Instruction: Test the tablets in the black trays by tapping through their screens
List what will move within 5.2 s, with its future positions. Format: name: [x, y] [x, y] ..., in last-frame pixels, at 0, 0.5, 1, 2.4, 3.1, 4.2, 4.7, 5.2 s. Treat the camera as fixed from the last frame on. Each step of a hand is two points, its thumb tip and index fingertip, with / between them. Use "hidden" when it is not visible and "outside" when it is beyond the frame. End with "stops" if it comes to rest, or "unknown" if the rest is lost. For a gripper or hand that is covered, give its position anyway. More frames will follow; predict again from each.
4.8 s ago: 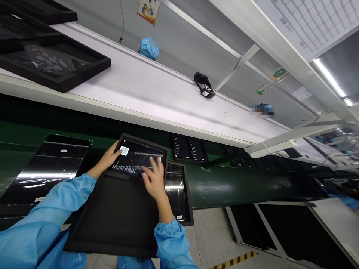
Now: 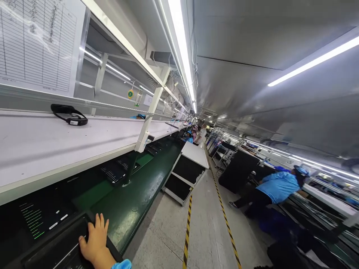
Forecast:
black foam tray with two tablets: [59, 253] outside outside outside outside outside outside outside
right hand: [77, 242]/[83, 224] [79, 236]/[87, 221] [79, 220]/[87, 214] outside [52, 250]/[63, 236] [98, 218]/[100, 226] outside/[2, 220] outside

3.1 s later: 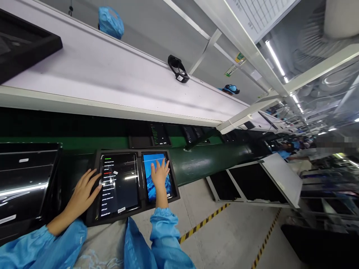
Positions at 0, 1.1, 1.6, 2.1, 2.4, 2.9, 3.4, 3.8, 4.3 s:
black foam tray with two tablets: [139, 182] [135, 168] [105, 135] [95, 136] [107, 135] stops
black foam tray with two tablets: hidden [136, 167] [136, 167] [136, 167] [136, 177] [134, 182] [132, 183] [133, 180] [134, 179]
left hand: [99, 186]/[101, 174] [87, 167]/[89, 161] unknown
right hand: [153, 165]/[156, 162] [178, 169]/[175, 173] [136, 127]/[135, 132] [124, 129]/[124, 131] [155, 153]/[154, 152] [162, 178]/[163, 174] [160, 165]/[163, 161] [160, 165]/[162, 161] [165, 175]/[168, 171]

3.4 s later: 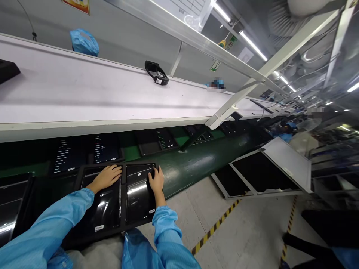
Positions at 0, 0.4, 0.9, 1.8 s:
left hand: [120, 175]/[123, 172] [84, 195]/[78, 184] [74, 208]/[70, 197] [78, 213]/[83, 200]
right hand: [150, 173]/[154, 168] [151, 173]/[153, 168] [157, 183]/[160, 177] unknown

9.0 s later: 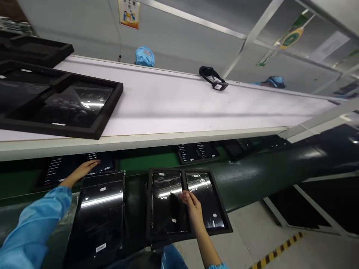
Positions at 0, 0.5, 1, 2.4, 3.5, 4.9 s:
black foam tray with two tablets: [77, 170] [87, 165] [95, 161] stops
black foam tray with two tablets: [187, 203] [187, 203] [184, 205] [179, 208] [180, 202] [182, 204]
right hand: [188, 192]/[183, 192] [207, 241]/[201, 239] [214, 234]/[208, 231] [204, 188]/[206, 181] [192, 225]/[197, 209] [196, 188]/[195, 179]

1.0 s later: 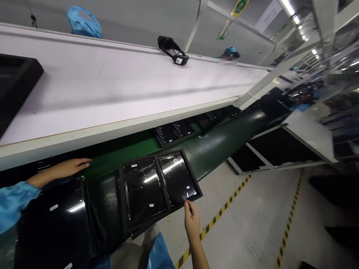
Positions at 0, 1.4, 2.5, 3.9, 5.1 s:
left hand: [88, 160]/[89, 157] [157, 172]/[155, 167] [131, 224]/[128, 217] [147, 192]/[145, 184] [148, 240]/[143, 228]
right hand: [186, 202]/[183, 201] [179, 164]/[181, 158] [171, 199]/[174, 184] [170, 167]/[169, 159] [184, 177]/[180, 172]

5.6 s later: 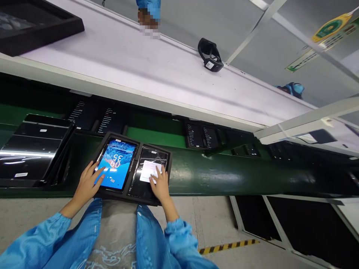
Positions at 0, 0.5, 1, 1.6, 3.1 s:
left hand: [102, 177]/[105, 169] [121, 150]/[121, 144] [107, 179]/[105, 182] [100, 178]/[101, 176] [115, 182]/[118, 175]
right hand: [151, 178]/[149, 177] [155, 187]/[151, 184] [159, 176]/[156, 173] [154, 174]/[152, 173] [166, 175]/[165, 173]

